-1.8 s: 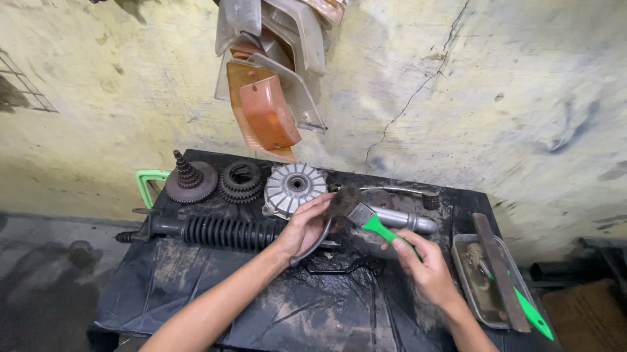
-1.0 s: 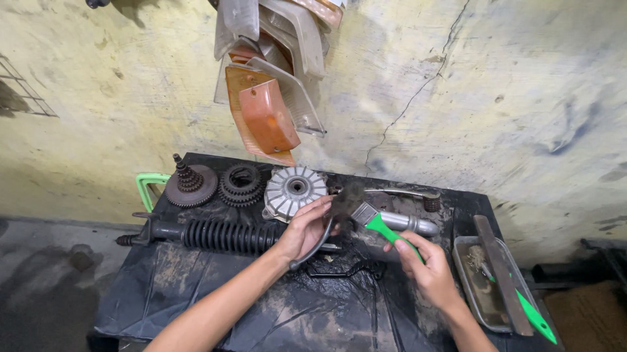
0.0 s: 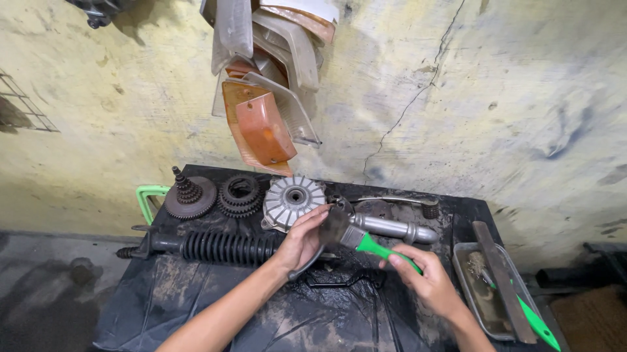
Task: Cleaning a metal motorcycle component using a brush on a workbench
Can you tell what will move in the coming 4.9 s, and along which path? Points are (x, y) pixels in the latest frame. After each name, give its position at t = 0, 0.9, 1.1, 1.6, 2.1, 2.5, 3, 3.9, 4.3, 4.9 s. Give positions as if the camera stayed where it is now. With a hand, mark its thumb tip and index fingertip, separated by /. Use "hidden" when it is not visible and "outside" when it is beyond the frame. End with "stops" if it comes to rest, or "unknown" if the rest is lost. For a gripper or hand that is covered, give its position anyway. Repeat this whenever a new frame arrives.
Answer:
green-handled paintbrush: (369, 245) (376, 234) (369, 251) (374, 241) (373, 241) (376, 238) (374, 243) (362, 256) (358, 259) (366, 244)
right hand: (392, 258)/(382, 268) (399, 250)/(387, 261) (394, 262)/(384, 276) (396, 258)/(386, 271) (396, 256)/(385, 265) (398, 255)/(386, 265) (398, 256)/(386, 263) (385, 264)/(379, 277) (382, 268)/(377, 280) (388, 258)/(378, 270)

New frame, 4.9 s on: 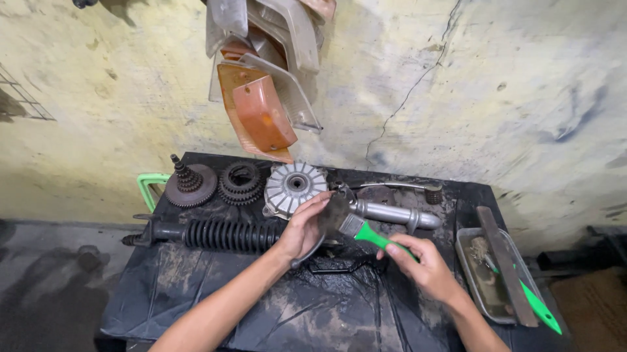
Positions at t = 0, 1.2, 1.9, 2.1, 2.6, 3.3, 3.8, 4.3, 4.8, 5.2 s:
green-handled paintbrush: (366, 233) (373, 228) (370, 227) (371, 225) (362, 244) (367, 234) (373, 221) (356, 243) (367, 229) (359, 233)
right hand: (389, 247)/(379, 258) (394, 245)/(382, 254) (390, 246)/(379, 257) (393, 240)/(381, 250) (387, 252)/(381, 262) (392, 246)/(382, 254) (393, 240)/(384, 244) (382, 254)/(373, 262) (391, 243)/(379, 246) (381, 244)/(373, 243)

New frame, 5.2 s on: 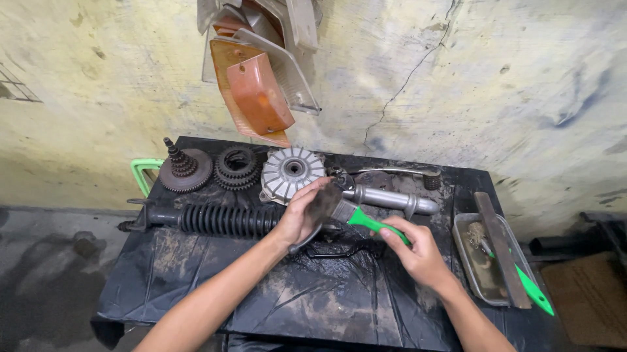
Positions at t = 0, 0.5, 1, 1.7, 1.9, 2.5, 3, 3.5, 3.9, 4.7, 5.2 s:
green-handled paintbrush: (360, 218) (355, 228) (375, 198) (382, 196) (368, 212) (358, 225) (359, 224) (361, 222) (372, 208) stops
right hand: (381, 229)/(373, 228) (377, 233)/(368, 235) (402, 216)/(391, 214) (406, 215)/(399, 215) (393, 228)/(388, 228) (382, 237)/(379, 243) (384, 237)/(383, 241) (386, 234)/(385, 238) (397, 225)/(389, 229) stops

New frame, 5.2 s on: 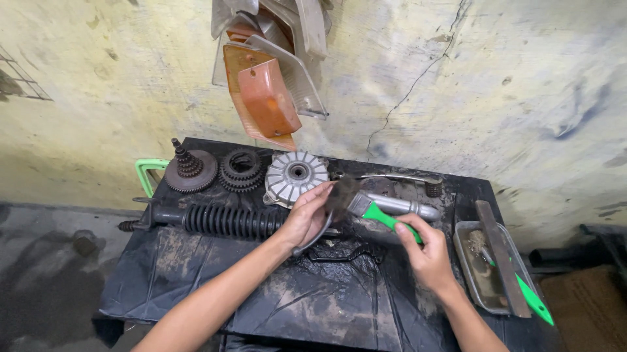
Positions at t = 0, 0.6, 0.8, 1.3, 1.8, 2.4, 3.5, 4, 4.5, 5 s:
green-handled paintbrush: (373, 211) (380, 206) (378, 209) (382, 203) (379, 206) (359, 239) (380, 209) (366, 228) (356, 241) (361, 228)
right hand: (399, 227)/(394, 231) (405, 224)/(398, 225) (403, 228)/(396, 232) (407, 222)/(399, 227) (403, 224)/(395, 233) (385, 245)/(384, 253) (406, 225)/(399, 228) (392, 237)/(384, 240) (380, 247)/(381, 253) (384, 240)/(380, 248)

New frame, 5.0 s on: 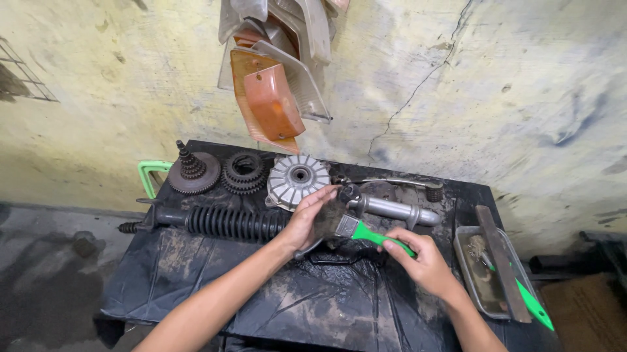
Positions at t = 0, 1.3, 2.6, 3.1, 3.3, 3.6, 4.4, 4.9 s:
green-handled paintbrush: (362, 232) (388, 205) (383, 207) (382, 209) (362, 234) (382, 207) (352, 254) (358, 245)
right hand: (385, 244)/(381, 252) (412, 224)/(406, 224) (406, 226)/(398, 232) (406, 227)/(398, 230) (385, 246)/(380, 257) (406, 226)/(398, 232) (376, 259)/(378, 268) (381, 249)/(382, 261)

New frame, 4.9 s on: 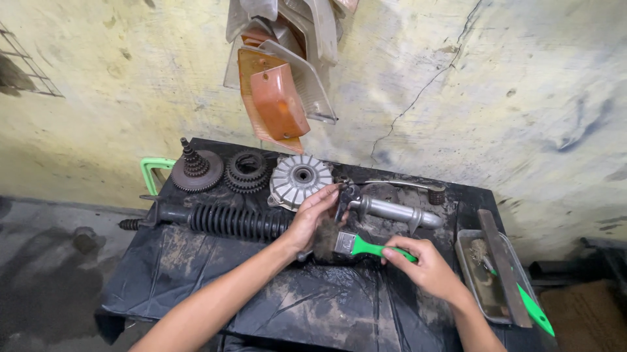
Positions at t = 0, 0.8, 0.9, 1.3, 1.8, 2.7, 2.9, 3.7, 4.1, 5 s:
green-handled paintbrush: (361, 246) (376, 218) (377, 214) (392, 203) (387, 206) (393, 204) (380, 219) (362, 245) (350, 258) (350, 263)
right hand: (384, 252)/(384, 263) (399, 236)/(393, 244) (400, 232)/(394, 238) (411, 226)/(407, 230) (408, 228)/(403, 229) (412, 226)/(409, 228) (405, 234)/(400, 237) (388, 249)/(385, 254) (372, 265)/(371, 272) (375, 267)/(375, 272)

